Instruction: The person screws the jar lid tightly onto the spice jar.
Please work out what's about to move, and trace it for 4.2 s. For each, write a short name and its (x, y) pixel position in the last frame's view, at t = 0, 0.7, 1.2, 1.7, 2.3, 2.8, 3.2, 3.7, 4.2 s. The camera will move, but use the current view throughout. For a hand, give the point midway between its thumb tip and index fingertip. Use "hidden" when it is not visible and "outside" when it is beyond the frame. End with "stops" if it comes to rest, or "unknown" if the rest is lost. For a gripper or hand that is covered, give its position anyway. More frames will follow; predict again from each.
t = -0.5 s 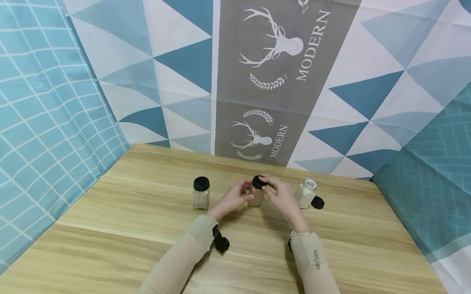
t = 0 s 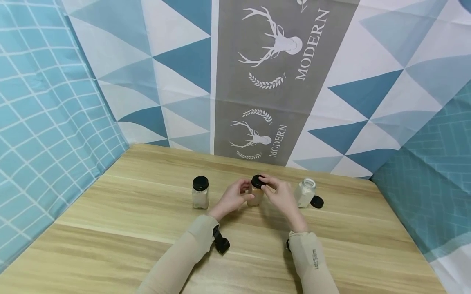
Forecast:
left hand: (250, 189) (251, 184) (258, 175) (270, 176) (295, 195) (298, 196) (298, 195) (298, 192) (299, 191)
right hand: (256, 183) (264, 184) (277, 186) (300, 187) (322, 190) (319, 196) (314, 201) (314, 203) (314, 199)

